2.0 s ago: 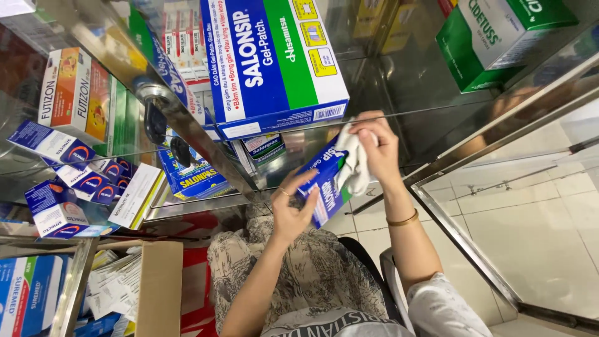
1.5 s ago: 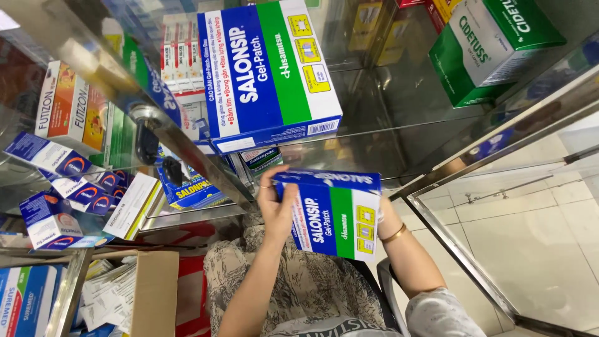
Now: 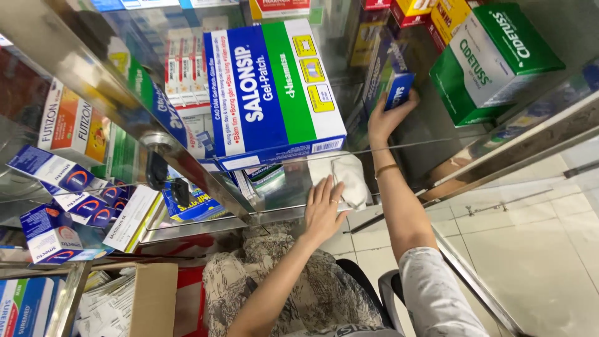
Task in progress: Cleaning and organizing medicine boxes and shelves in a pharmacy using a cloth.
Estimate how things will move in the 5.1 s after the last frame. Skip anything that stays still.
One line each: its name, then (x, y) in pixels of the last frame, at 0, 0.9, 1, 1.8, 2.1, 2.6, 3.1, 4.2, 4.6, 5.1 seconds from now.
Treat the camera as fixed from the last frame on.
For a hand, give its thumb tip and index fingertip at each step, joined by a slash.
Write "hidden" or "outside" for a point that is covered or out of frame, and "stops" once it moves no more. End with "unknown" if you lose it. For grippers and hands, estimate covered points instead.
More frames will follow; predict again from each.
white cloth: (344, 180) (345, 185) (346, 184) (318, 181) (317, 186) (317, 194) (296, 181) (326, 194) (368, 167) (310, 144)
Salonsip Gel-Patch box: (387, 75) (389, 79) (391, 78) (374, 92) stops
Salonsip Gel-Patch box: (274, 89) (274, 89) (274, 89) (275, 95) (320, 146) (374, 226) (351, 213) (361, 164) (340, 131) (352, 159)
left hand: (348, 210)/(339, 182) (346, 218)/(342, 186) (348, 219)/(343, 186) (340, 213)/(335, 193) (340, 213)/(333, 193) (331, 203)/(330, 187) (331, 209)/(319, 180) (345, 200)/(348, 186) (379, 192)/(381, 163) (316, 154)/(306, 138)
right hand: (385, 93)/(410, 87) (360, 119)/(374, 95) (357, 122)/(366, 103) (299, 162)/(283, 126) (347, 201)/(347, 189) (394, 254)/(404, 257) (369, 242)/(400, 197) (372, 199)/(391, 187) (346, 206)/(363, 186) (345, 196)/(365, 185)

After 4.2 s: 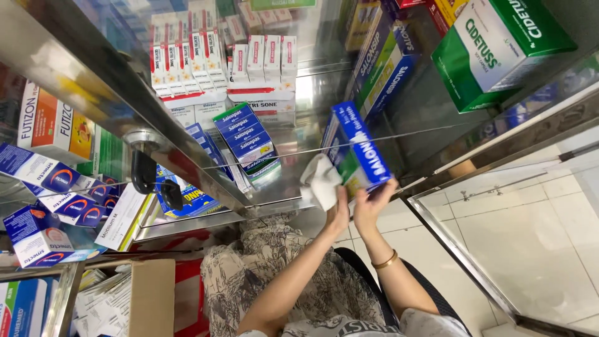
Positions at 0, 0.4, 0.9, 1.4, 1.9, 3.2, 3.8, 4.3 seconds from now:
white cloth: (321, 182) (364, 153) (303, 131) (297, 170) (295, 169) (312, 176) (278, 184) (308, 171)
Salonsip Gel-Patch box: (356, 150) (334, 116) (347, 145) (368, 71) (365, 65) (347, 72) stops
blue and green Salonpas pack: (247, 140) (247, 140) (247, 140) (247, 140) (247, 140) (239, 136) (230, 138) (230, 133)
left hand: (341, 187)/(343, 172) (376, 177)/(378, 148) (310, 140)/(299, 124) (307, 172)/(305, 172) (307, 173)/(305, 170) (313, 182)/(300, 173) (310, 183)/(295, 167) (311, 181)/(300, 169)
right hand: (368, 185)/(387, 172) (342, 193)/(359, 172) (341, 183)/(360, 171) (355, 103)/(379, 102) (346, 86)/(378, 83) (257, 176)/(262, 166) (250, 163)/(251, 143) (240, 173)/(230, 154)

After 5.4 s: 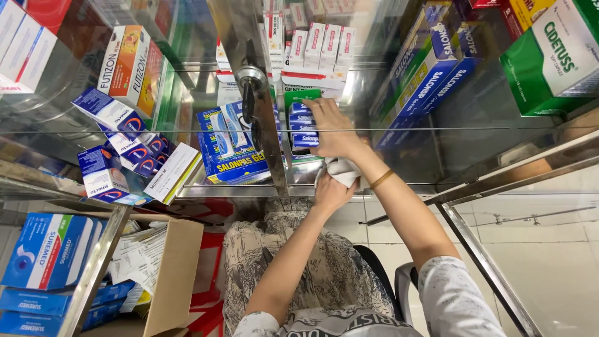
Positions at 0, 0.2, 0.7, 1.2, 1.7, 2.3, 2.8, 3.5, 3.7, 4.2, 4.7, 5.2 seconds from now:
white cloth: (343, 172) (339, 182) (260, 220) (218, 191) (238, 173) (235, 171) (239, 188) (239, 211) (249, 223) (245, 220) (225, 265) (305, 284)
blue and green Salonpas pack: (304, 122) (304, 121) (288, 112) (266, 99) stops
blue Salonpas Gel display box: (234, 148) (234, 148) (234, 148) (240, 146) (240, 138) (235, 134) (242, 146) (240, 156) (238, 159) (241, 161) (233, 219) (301, 234)
left hand: (358, 179)/(354, 172) (354, 187)/(352, 180) (264, 221)/(254, 215) (254, 174)/(214, 160) (226, 145)/(224, 153) (214, 141)/(220, 147) (218, 162)/(222, 171) (224, 185)/(213, 190) (227, 184)/(221, 190) (237, 191)/(223, 188) (214, 251)/(200, 230) (300, 277)/(272, 245)
right hand: (312, 149)/(305, 99) (313, 147)/(304, 98) (285, 125)/(284, 104) (247, 142)/(265, 99) (257, 114)/(274, 92) (279, 116)/(271, 144) (280, 148)/(285, 140) (293, 159)/(288, 160) (289, 166)/(279, 164) (290, 171)/(281, 168) (307, 215)/(301, 190) (329, 253)/(336, 201)

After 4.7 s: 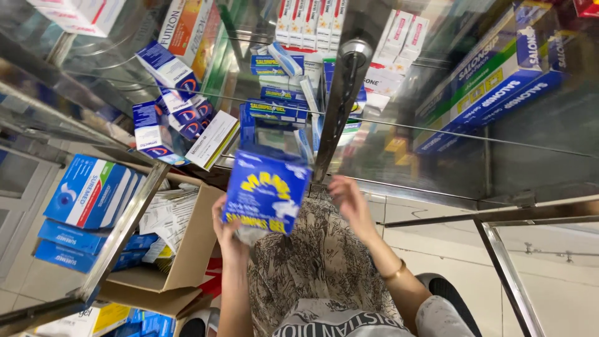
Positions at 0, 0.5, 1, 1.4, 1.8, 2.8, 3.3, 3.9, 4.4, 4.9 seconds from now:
white cloth: (249, 235) (322, 270) (431, 186) (410, 143) (402, 141) (377, 142) (377, 143) (380, 147) (381, 152) (394, 142)
blue Salonpas Gel display box: (267, 192) (330, 221) (415, 158) (433, 170) (425, 171) (436, 135) (439, 101) (443, 74) (440, 65) (440, 65)
left hand: (242, 219)/(231, 197) (320, 262)/(295, 225) (436, 213)/(440, 180) (440, 186)/(445, 156) (413, 174)/(431, 156) (383, 154)/(386, 158) (375, 160)/(374, 156) (377, 162)/(375, 158) (380, 165)/(379, 157) (387, 171)/(385, 150)
right hand: (338, 203)/(336, 177) (355, 245)/(370, 196) (447, 184)/(447, 170) (444, 188)/(454, 169) (449, 189)/(456, 171) (407, 166)/(425, 133) (425, 135)/(431, 101) (430, 100)/(439, 68) (392, 101)/(404, 74) (259, 131)/(252, 91)

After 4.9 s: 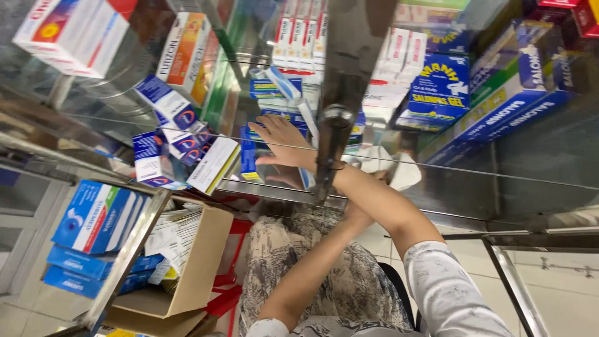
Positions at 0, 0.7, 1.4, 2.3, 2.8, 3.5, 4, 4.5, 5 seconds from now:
white cloth: (393, 168) (402, 168) (399, 170) (401, 170) (379, 174) (368, 147) (377, 148) (380, 181) (364, 176)
small blue Salonpas Gel carton: hidden hidden hidden hidden hidden hidden (459, 196) (394, 206) (378, 209)
small blue Salonpas Gel carton: (249, 154) (250, 138) (256, 142) (239, 134) (363, 141) (418, 166) (423, 171) stops
bunch of small blue Salonpas Gel cartons: (285, 120) (281, 122) (270, 124) (259, 118) (390, 141) (445, 168) (452, 169) stops
left hand: (388, 198)/(385, 177) (393, 197)/(387, 171) (389, 200)/(388, 184) (390, 201)/(387, 188) (384, 196)/(384, 179) (369, 176)/(370, 151) (362, 158)/(368, 156) (384, 182)/(364, 155) (365, 177)/(356, 165)
right hand: (258, 163)/(250, 125) (253, 166)/(247, 131) (276, 156)/(278, 115) (270, 153)/(268, 101) (379, 172)/(376, 119) (415, 193)/(451, 152) (453, 198)/(467, 186) (407, 207)/(401, 191) (396, 212)/(389, 198)

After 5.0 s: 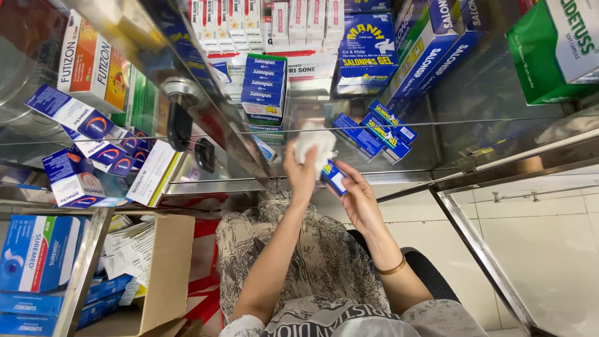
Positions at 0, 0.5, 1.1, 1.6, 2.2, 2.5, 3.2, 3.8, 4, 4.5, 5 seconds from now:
white cloth: (314, 147) (340, 168) (307, 157) (298, 157) (307, 155) (302, 149) (313, 147) (315, 149) (315, 150) (310, 150) (307, 157)
small blue Salonpas Gel carton: (332, 177) (357, 145) (329, 165) (335, 178) (341, 174) (361, 138) (365, 57) (367, 3) (366, 1) (370, 8) (370, 8)
small blue Salonpas Gel carton: (358, 136) (358, 136) (358, 136) (358, 136) (358, 136) (358, 136) (358, 136) (358, 136) (358, 136) (351, 122) (350, 137)
left hand: (314, 148)/(304, 138) (320, 175)/(325, 167) (319, 162)/(305, 148) (320, 155)/(313, 148) (323, 155)/(315, 146) (306, 147)/(302, 141) (319, 149)/(310, 147) (319, 153)/(311, 153) (320, 153)/(311, 153) (317, 152)/(306, 145) (312, 167)/(315, 161)
right hand: (348, 176)/(340, 163) (353, 175)/(387, 150) (343, 189)/(350, 171) (345, 192)/(353, 179) (346, 188)/(349, 169) (378, 148)/(377, 132) (370, 18)/outside (355, 39)/outside (354, 39)/outside (355, 142)/(372, 127) (362, 155)/(371, 145)

